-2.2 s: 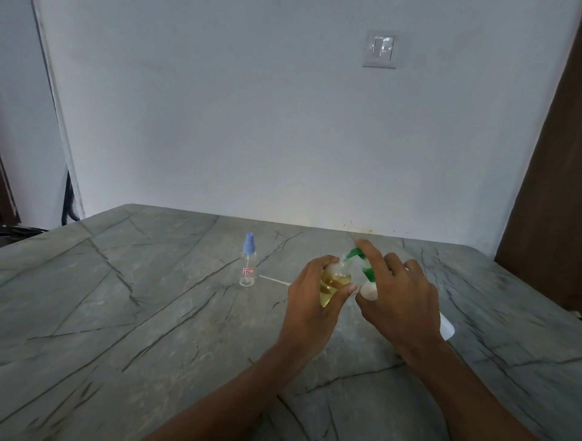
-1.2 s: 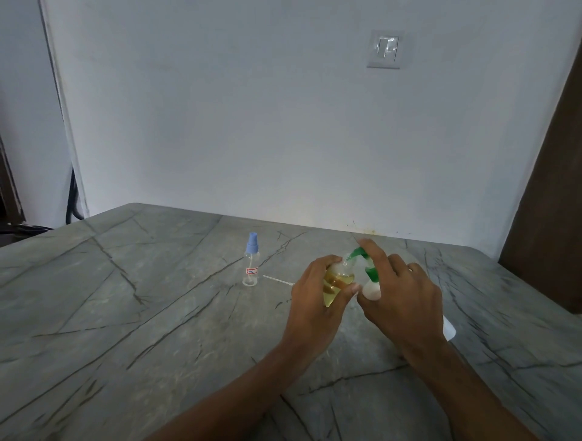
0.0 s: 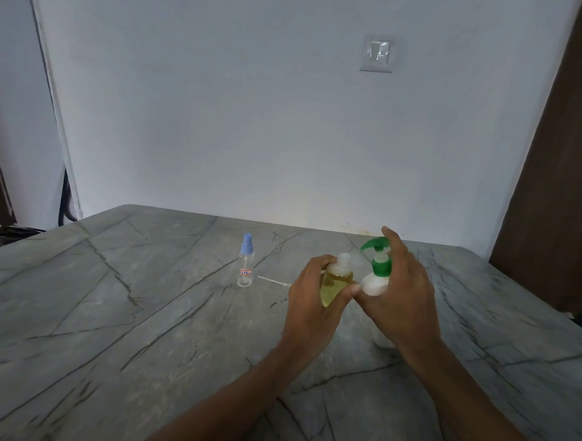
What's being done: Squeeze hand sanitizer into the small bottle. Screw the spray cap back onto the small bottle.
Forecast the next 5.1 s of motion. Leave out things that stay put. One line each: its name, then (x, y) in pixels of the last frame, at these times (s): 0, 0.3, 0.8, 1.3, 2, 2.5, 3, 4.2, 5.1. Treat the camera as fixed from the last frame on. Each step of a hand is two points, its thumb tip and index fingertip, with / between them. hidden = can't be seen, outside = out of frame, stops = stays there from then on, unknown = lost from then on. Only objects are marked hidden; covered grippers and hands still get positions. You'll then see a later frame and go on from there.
white Dettol bottle with green pump: (383, 296) (388, 297) (407, 302) (402, 269) (397, 273) stops
small bottle of yellow liquid: (336, 283) (329, 280) (308, 275) (310, 277) (299, 275) (279, 269) (290, 274) (310, 281) (311, 281)
white spray cap with tube: (285, 284) (285, 284) (285, 284) (285, 284) (288, 290) (290, 293) (336, 264) (300, 251) (283, 269)
left hand: (360, 283)/(341, 262) (351, 279)/(332, 261) (324, 270)/(308, 257) (325, 274)/(307, 258) (318, 272)/(298, 260) (296, 263)/(280, 255) (308, 271)/(292, 258) (331, 282)/(315, 264) (330, 281)/(316, 265)
right hand: (345, 287)/(384, 232) (352, 282)/(404, 230) (377, 303)/(431, 253) (377, 263)/(430, 235) (380, 257)/(431, 233) (294, 297)/(295, 272) (360, 253)/(354, 242) (337, 241)/(326, 228) (306, 255)/(331, 256)

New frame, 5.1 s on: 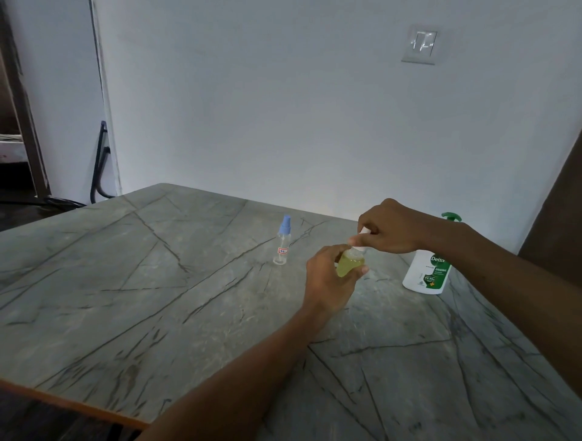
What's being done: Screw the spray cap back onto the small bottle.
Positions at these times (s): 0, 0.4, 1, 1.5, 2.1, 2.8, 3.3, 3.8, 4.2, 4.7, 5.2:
right hand: (346, 238)/(370, 241) (342, 230)/(375, 248) (348, 241)/(358, 239) (348, 245)/(339, 225) (342, 239)/(375, 243) (337, 242)/(362, 238) (345, 249)/(355, 242) (360, 250)/(347, 238) (342, 239)/(358, 239) (344, 240)/(363, 241) (350, 252)/(355, 245)

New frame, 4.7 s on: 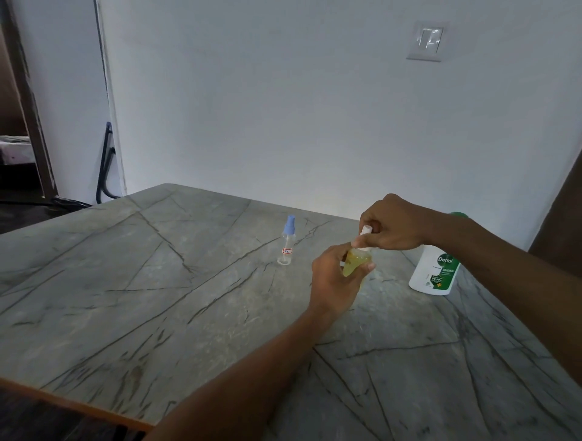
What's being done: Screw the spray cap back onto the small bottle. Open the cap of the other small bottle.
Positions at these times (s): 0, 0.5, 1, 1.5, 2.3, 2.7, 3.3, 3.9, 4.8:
small clear bottle with red label: (286, 250) (286, 250) (286, 250) (286, 250) (286, 250) (286, 250) (286, 250) (288, 245) (366, 254)
blue spray cap with tube: (289, 225) (289, 225) (289, 225) (289, 225) (289, 225) (289, 225) (289, 225) (290, 225) (383, 220)
left hand: (372, 258)/(359, 246) (374, 262)/(363, 247) (371, 260)/(360, 246) (373, 260)/(360, 244) (335, 245)/(334, 241) (335, 249)/(332, 241) (297, 232)/(289, 217) (300, 245)/(284, 234) (390, 250)/(370, 235)
right hand: (350, 241)/(368, 241) (356, 253)/(361, 245) (351, 247)/(362, 244) (360, 285)/(363, 250) (354, 268)/(365, 250) (351, 268)/(363, 253) (363, 266)/(382, 234) (355, 263)/(365, 228) (365, 225)/(384, 233)

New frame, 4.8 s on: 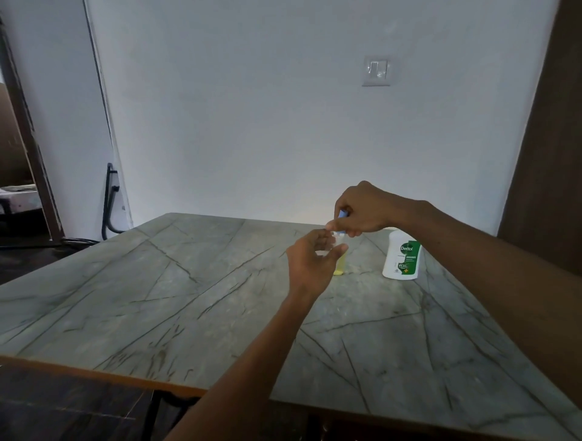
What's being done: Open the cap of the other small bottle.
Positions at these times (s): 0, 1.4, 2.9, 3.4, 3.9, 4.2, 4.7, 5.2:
small clear bottle with red label: (327, 247) (331, 249) (303, 258) (266, 252) (269, 254) stops
blue spray cap with tube: (341, 220) (343, 222) (354, 195) (318, 245) (309, 265) stops
left hand: (346, 242)/(332, 233) (349, 248)/(334, 236) (314, 260)/(303, 249) (275, 251)/(263, 244) (276, 253)/(264, 245) stops
right hand: (325, 226)/(342, 230) (330, 233)/(342, 230) (351, 202)/(348, 196) (314, 251)/(314, 245) (303, 266)/(302, 262) (305, 267)/(303, 262) (303, 264)/(302, 255) (301, 267)/(303, 257)

